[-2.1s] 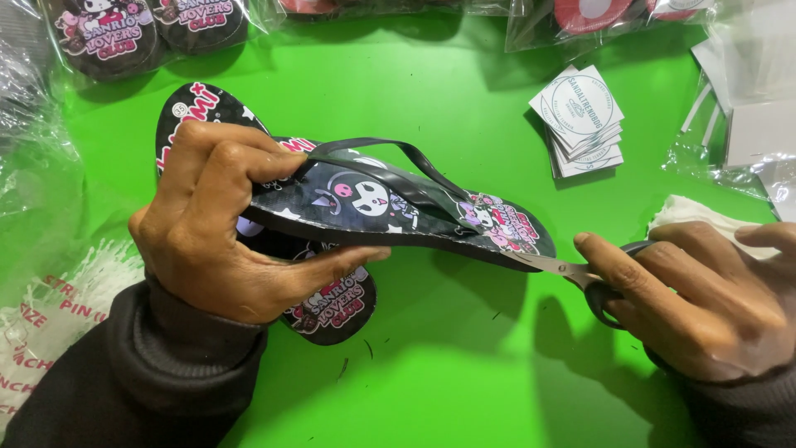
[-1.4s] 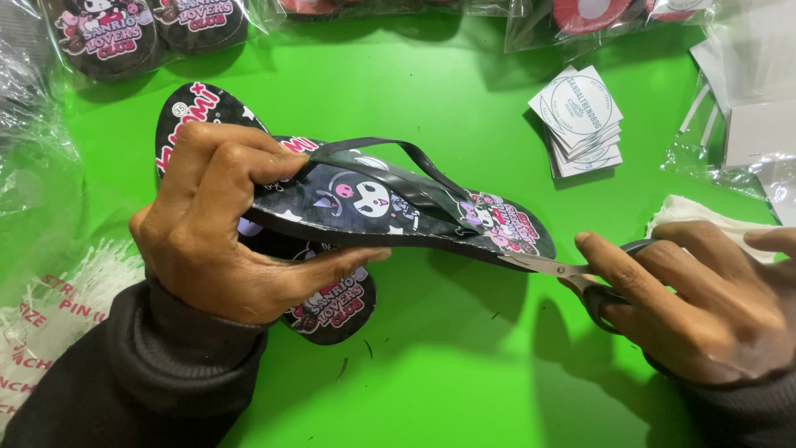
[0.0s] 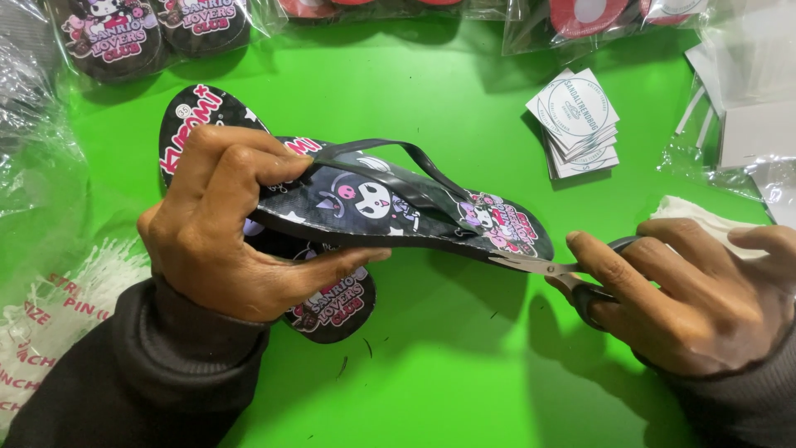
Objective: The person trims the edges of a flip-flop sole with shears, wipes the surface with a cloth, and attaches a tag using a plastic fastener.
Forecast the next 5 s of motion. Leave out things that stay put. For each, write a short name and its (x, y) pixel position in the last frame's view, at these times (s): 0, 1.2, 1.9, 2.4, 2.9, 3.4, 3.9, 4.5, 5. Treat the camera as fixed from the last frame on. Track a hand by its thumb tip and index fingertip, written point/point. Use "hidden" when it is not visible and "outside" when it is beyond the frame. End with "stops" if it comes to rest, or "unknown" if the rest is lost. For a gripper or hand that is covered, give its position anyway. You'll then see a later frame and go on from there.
black Kuromi flip-flop: (382, 204) (385, 208) (385, 210) (385, 210) (386, 212) (386, 213) (387, 212) (388, 214) (391, 219)
left hand: (393, 246)/(298, 168) (397, 248)/(304, 174) (398, 249)/(307, 176) (400, 249)/(308, 178) (399, 249)/(309, 181) (400, 252)/(311, 180) (400, 251)/(308, 182) (402, 255)/(310, 185) (405, 258)/(315, 187)
right hand: (576, 260)/(576, 243) (577, 263)/(575, 250) (560, 263)/(575, 253) (562, 260)/(576, 252) (596, 252)/(578, 254) (585, 260)/(577, 254) stops

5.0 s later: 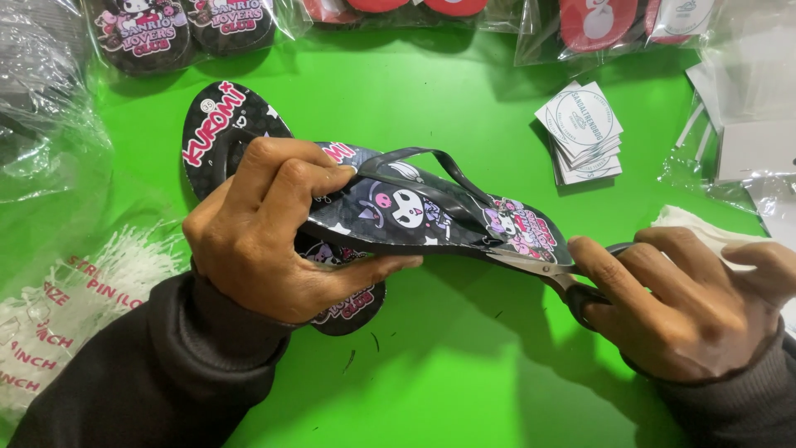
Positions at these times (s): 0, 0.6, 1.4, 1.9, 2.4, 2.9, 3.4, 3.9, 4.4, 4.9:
black Kuromi flip-flop: (412, 212) (410, 210) (411, 212) (409, 213) (409, 214) (409, 211) (421, 183) (428, 220) (408, 232) (409, 230)
black-handled scissors: (563, 275) (556, 278) (565, 275) (563, 276) (559, 277) (555, 283) (617, 263) (631, 246) (618, 247) (588, 238)
left hand: (423, 250)/(341, 178) (422, 249)/(341, 175) (422, 252)/(342, 176) (421, 254)/(341, 177) (423, 255)/(343, 180) (419, 252)/(343, 174) (399, 231)/(340, 147) (362, 203)/(309, 172) (347, 196)/(306, 173) (370, 207)/(322, 154)
right hand: (593, 258)/(584, 251) (600, 259)/(577, 256) (575, 264)/(588, 257) (590, 263)/(577, 258) (589, 259)/(576, 259) (586, 263)/(571, 259) (561, 280)/(597, 243) (578, 267)/(588, 241) (569, 276)/(580, 218) (585, 261)/(603, 209)

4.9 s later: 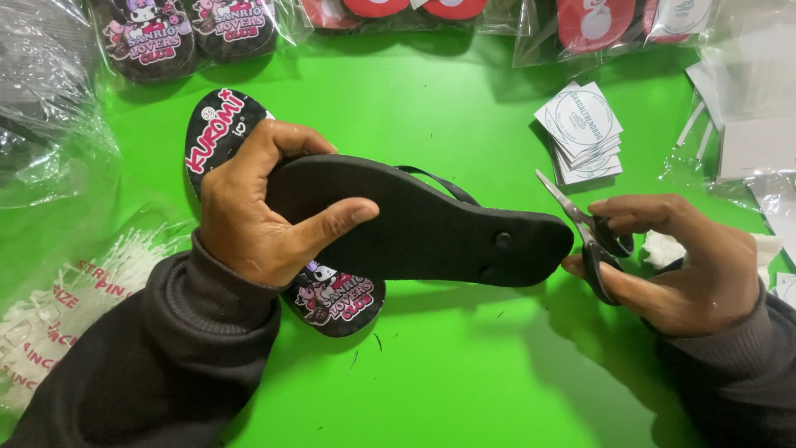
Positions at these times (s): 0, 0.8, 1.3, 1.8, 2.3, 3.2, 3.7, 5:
black Kuromi flip-flop: (410, 229) (411, 223) (412, 219) (405, 360) (433, 340) (434, 365) (431, 367) (424, 372)
black-handled scissors: (590, 236) (565, 227) (566, 228) (530, 302) (531, 296) (535, 312) (533, 312) (529, 317)
left hand: (372, 207)/(324, 155) (314, 202)/(332, 132) (314, 182)/(327, 130) (405, 243)/(419, 223) (440, 310)/(410, 209) (445, 321)/(450, 230) (446, 312)/(451, 230) (442, 320)/(453, 233)
right hand: (587, 260)/(604, 207) (573, 250)/(581, 203) (577, 253)/(579, 197) (549, 322)/(533, 276) (549, 311)/(536, 269) (558, 322)/(536, 285) (546, 317)/(536, 291) (539, 335)/(528, 296)

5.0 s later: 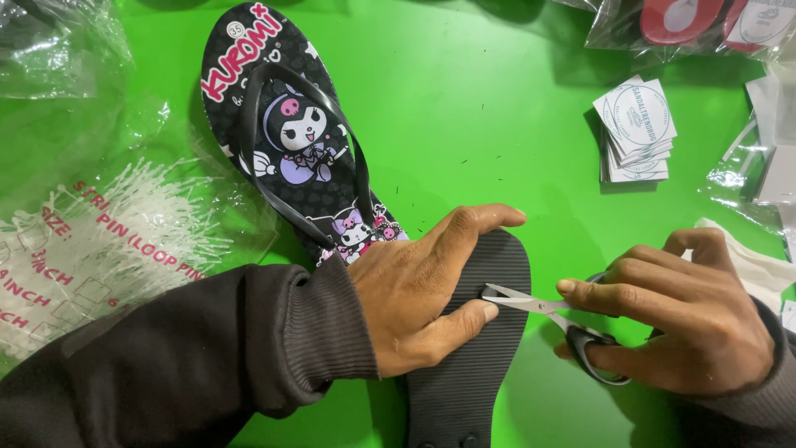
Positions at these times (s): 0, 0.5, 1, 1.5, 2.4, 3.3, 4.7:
right hand: (565, 332)/(565, 292) (566, 331)/(568, 293) (567, 343)/(570, 285) (560, 346)/(565, 296) (560, 331)/(563, 296) (563, 316)/(563, 295) (554, 341)/(565, 295)

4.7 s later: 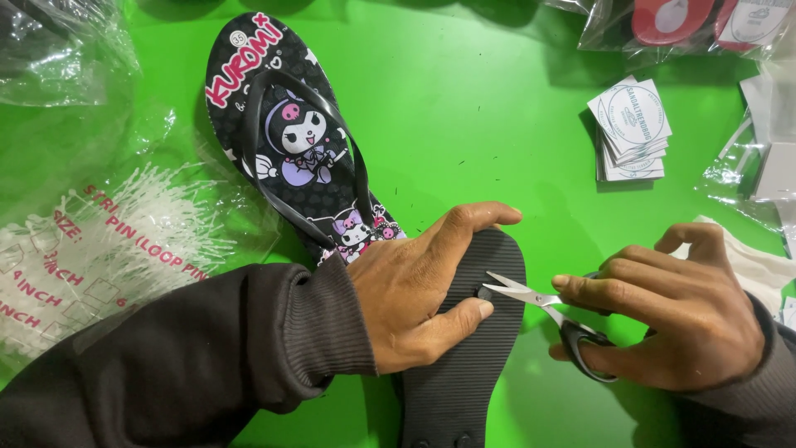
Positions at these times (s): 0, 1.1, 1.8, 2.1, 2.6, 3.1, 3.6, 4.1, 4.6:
black Kuromi flip-flop: (454, 361) (463, 364) (498, 231) (593, 141) (495, 171) (449, 153) (444, 157) stops
black Kuromi flip-flop: (305, 154) (305, 154) (305, 154) (305, 154) (305, 154) (355, 192) (345, 186) (344, 165) (344, 165)
black-handled scissors: (556, 306) (592, 260) (601, 264) stops
white cloth: (750, 263) (750, 263) (750, 263) (750, 263) (750, 263) (750, 263) (718, 274) (723, 218) (443, 169)
left hand: (482, 305)/(508, 213) (492, 308)/(511, 217) (439, 199)/(422, 85) (410, 133)/outside (324, 117)/(314, 54) (302, 108)/(336, 103) (330, 114)/(348, 72) (404, 92)/(412, 35) (431, 107)/(421, 59)
right hand: (552, 338)/(562, 292) (592, 296)/(597, 251) (656, 365)/(610, 281) (638, 306)/(665, 283) (540, 289)/(571, 276) (490, 280)/(469, 225) (675, 294)/(684, 225) (710, 243)/(723, 201) (462, 199)/(449, 175)

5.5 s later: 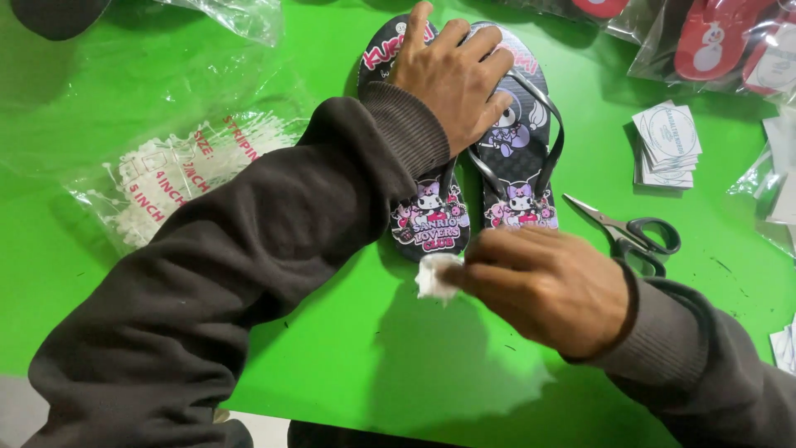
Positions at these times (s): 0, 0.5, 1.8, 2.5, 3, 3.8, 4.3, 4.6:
black Kuromi flip-flop: (515, 143) (515, 143) (515, 143) (515, 143) (515, 143) (515, 143) (502, 146) (470, 151)
black Kuromi flip-flop: (417, 143) (417, 143) (417, 143) (417, 143) (417, 143) (417, 143) (411, 130) (408, 114)
white cloth: (440, 276) (463, 232) (420, 7) (312, 154) (391, 141) (461, 301) (627, 104) (608, 96)
left hand: (513, 96)/(502, 60) (514, 103)/(503, 49) (443, 284)/(450, 205) (429, 242)/(441, 202) (422, 246)/(415, 251) (473, 219)/(418, 169) (462, 112)/(435, 120) (439, 100)/(424, 101)
right hand: (468, 276)/(441, 270) (503, 240)/(474, 234) (439, 14)/(429, 18) (332, 129)/(337, 153) (413, 159)/(402, 152) (487, 298)/(457, 308) (620, 90)/(615, 78) (605, 106)/(596, 86)

